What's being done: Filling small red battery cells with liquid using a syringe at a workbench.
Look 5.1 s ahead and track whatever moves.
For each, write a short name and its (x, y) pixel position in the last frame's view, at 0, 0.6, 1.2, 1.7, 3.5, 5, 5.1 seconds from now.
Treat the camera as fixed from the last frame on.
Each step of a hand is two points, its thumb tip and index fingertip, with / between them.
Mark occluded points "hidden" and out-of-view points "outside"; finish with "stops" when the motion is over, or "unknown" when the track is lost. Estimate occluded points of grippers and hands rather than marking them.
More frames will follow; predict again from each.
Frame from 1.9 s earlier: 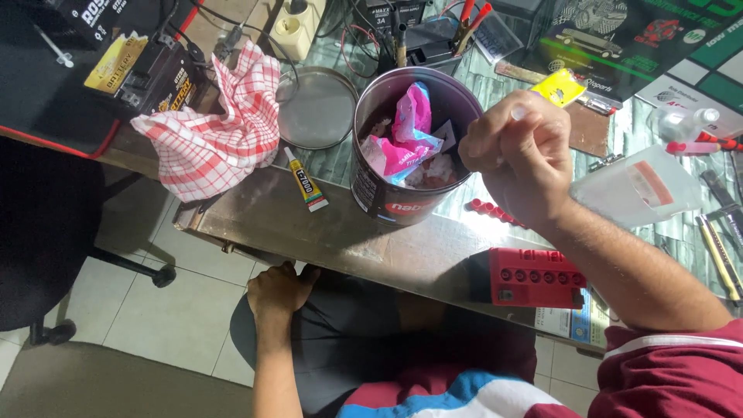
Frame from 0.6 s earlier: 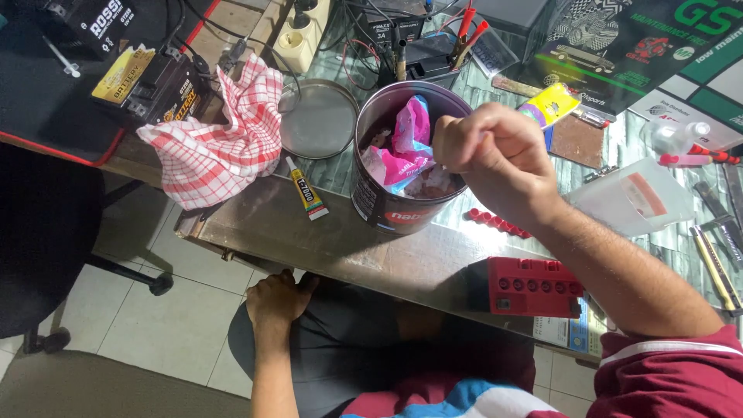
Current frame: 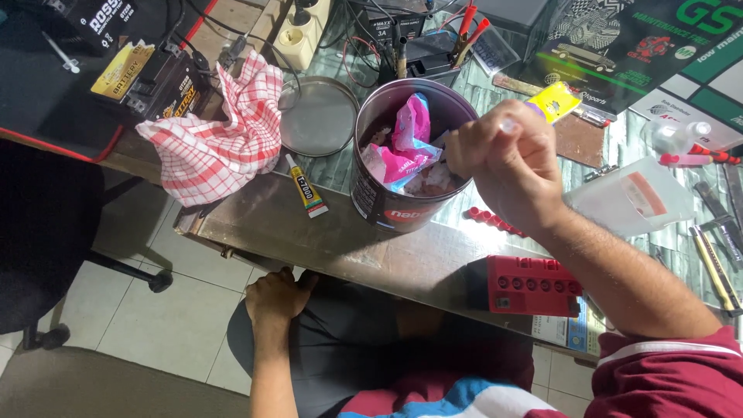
small clear plastic syringe: (509, 127) (492, 124) (477, 122) (497, 117) (649, 164) (596, 287) (592, 287)
small red-topped battery: (529, 286) (529, 286) (529, 286) (529, 286) (529, 286) (559, 309) (558, 309)
left hand: (317, 276)/(286, 281) (317, 274)/(286, 282) (316, 274)/(287, 284) (316, 274)/(287, 281) (346, 298)/(309, 282) (552, 335)/(516, 276) (551, 335)/(515, 277)
right hand: (501, 130)/(479, 160) (514, 128)/(504, 155) (475, 126)/(459, 148) (484, 128)/(468, 151) (635, 183)/(643, 144) (599, 287)/(591, 273) (593, 286)/(586, 273)

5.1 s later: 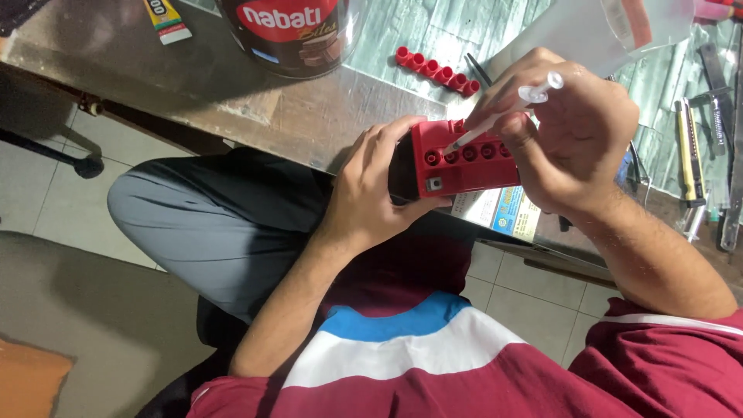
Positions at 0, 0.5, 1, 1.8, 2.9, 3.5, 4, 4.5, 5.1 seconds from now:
small clear plastic syringe: (502, 115) (481, 125) (477, 138) (474, 131) (494, 144) hidden hidden hidden hidden
small red-topped battery: (460, 159) (456, 162) (457, 170) (482, 206) stops
left hand: (452, 198)/(418, 122) (453, 199)/(418, 122) (454, 203)/(421, 124) (424, 199)/(417, 111) (513, 95)/(549, 121) (547, 135)/(538, 144) (517, 151)/(531, 136) (518, 121)/(543, 140) (522, 133)/(511, 125)
right hand: (502, 112)/(498, 93) (479, 125)/(479, 108) (477, 134)/(463, 130) (472, 125)/(455, 130) (489, 131)/(486, 147) (492, 154)/(522, 133) (496, 150)/(515, 131) (487, 144)/(522, 143) (493, 146)/(517, 139)

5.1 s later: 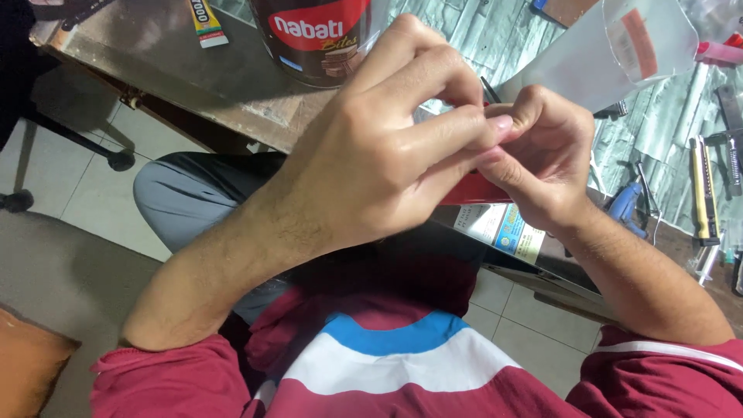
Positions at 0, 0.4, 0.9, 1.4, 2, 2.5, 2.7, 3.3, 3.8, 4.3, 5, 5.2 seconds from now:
small clear plastic syringe: hidden hidden (502, 131) (504, 128) (512, 120) (509, 121) (513, 117) hidden hidden hidden (505, 133) (509, 131)
left hand: (505, 130)/(496, 123) (502, 123)/(479, 126) (509, 117)/(499, 113) (506, 95)/(494, 110) (520, 68)/(511, 93) (512, 69)/(501, 102) (545, 78)/(525, 82) (513, 128)/(503, 119) (497, 139)/(497, 136) (510, 141)/(491, 134) (484, 115)/(519, 139) (497, 123)/(518, 139)
right hand: (488, 152)/(513, 149) (475, 151)/(498, 135) (480, 145)/(514, 177) (475, 142)/(477, 160) (481, 148)/(490, 174) (476, 147)/(486, 174) (479, 148)/(486, 173) (483, 151)/(472, 153) (476, 144)/(485, 170) (483, 144)/(489, 143) (482, 144)/(480, 134) (486, 147)/(485, 122)

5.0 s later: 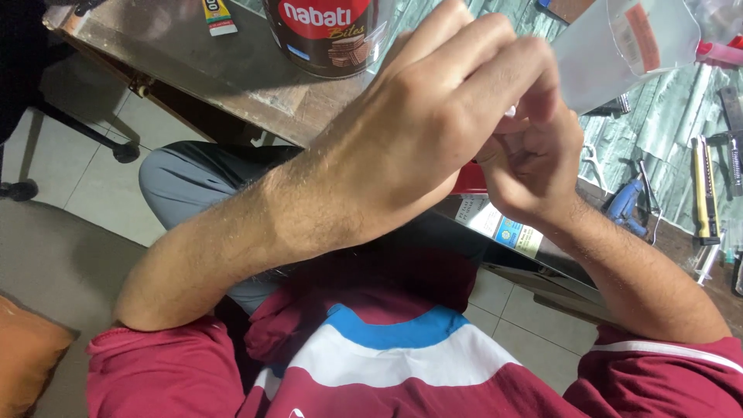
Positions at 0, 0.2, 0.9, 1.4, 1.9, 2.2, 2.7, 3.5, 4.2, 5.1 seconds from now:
small clear plastic syringe: (509, 114) (512, 112) (522, 106) (519, 100) (532, 83) (499, 108) (506, 107) (517, 105) (509, 113) hidden
left hand: (489, 91)/(522, 112) (501, 100)/(521, 112) (517, 85)/(563, 87) (512, 70)/(557, 57) (519, 66)/(545, 67) (510, 69)/(533, 59) (496, 131)/(514, 105) (444, 121)/(457, 81) (526, 119)/(552, 57) (516, 101)/(539, 101)
right hand: (485, 129)/(484, 118) (489, 133)/(489, 105) (474, 127)/(490, 105) (475, 127)/(504, 121) (488, 129)/(491, 108) (472, 129)/(494, 122) (486, 123)/(501, 126) (517, 108)/(540, 92) (508, 130)/(522, 103) (511, 123)/(511, 122)

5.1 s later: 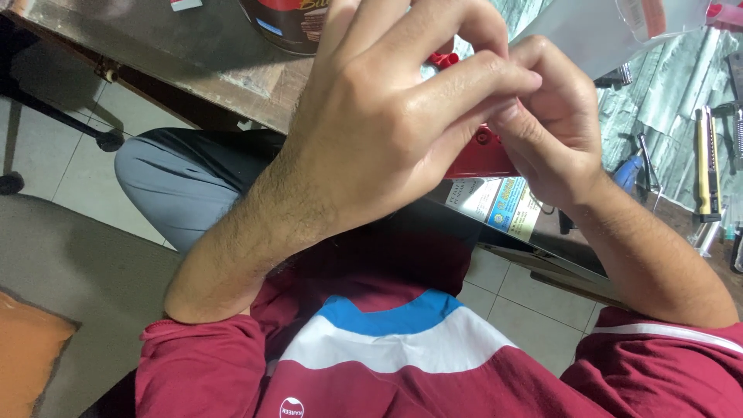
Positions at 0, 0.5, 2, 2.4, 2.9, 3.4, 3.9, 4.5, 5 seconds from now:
left hand: (499, 78)/(524, 78) (482, 70)/(483, 83) (514, 96)/(534, 81) (506, 91)/(557, 84) (485, 68)/(516, 86) (497, 62)/(499, 81) (519, 75)/(509, 82) (503, 67)/(525, 89) (517, 72)/(563, 87)
right hand: (497, 103)/(497, 101) (496, 105)/(473, 116) (495, 102)/(503, 135) (487, 103)/(500, 135) (471, 106)/(478, 111) (518, 90)/(496, 113) (518, 96)/(475, 101) (514, 98)/(495, 91) (536, 84)/(482, 120)

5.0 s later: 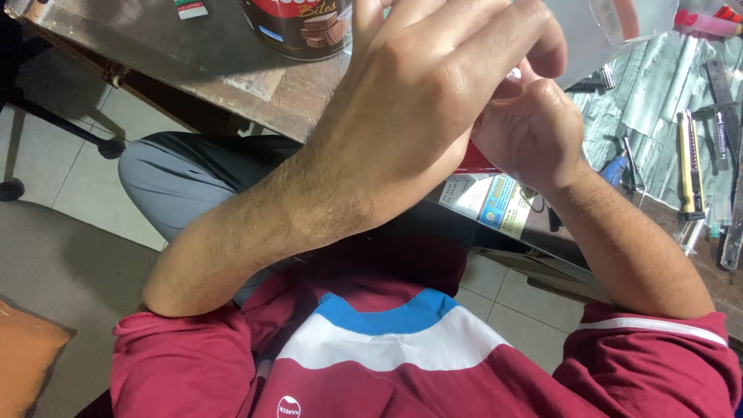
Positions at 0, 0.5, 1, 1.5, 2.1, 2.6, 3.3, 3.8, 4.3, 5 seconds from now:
small clear plastic syringe: (512, 77) (500, 85) (489, 94) (478, 102) hidden hidden (496, 72) (522, 66) (517, 63) (524, 63)
left hand: (495, 64)/(534, 75) (454, 74)/(497, 83) (480, 80)/(526, 78) (475, 56)/(517, 69) (470, 57)/(521, 61) (473, 44)/(526, 46) (502, 37)/outside (525, 34)/(534, 45) (525, 41)/(520, 50) (530, 33)/(530, 47)
right hand: (518, 81)/(469, 115) (496, 95)/(490, 127) (492, 102)/(486, 122) (485, 100)/(457, 74) (489, 101)/(473, 110) (486, 101)/(501, 135) (491, 101)/(459, 113) (487, 104)/(454, 121) (487, 99)/(456, 73) (493, 103)/(460, 97)

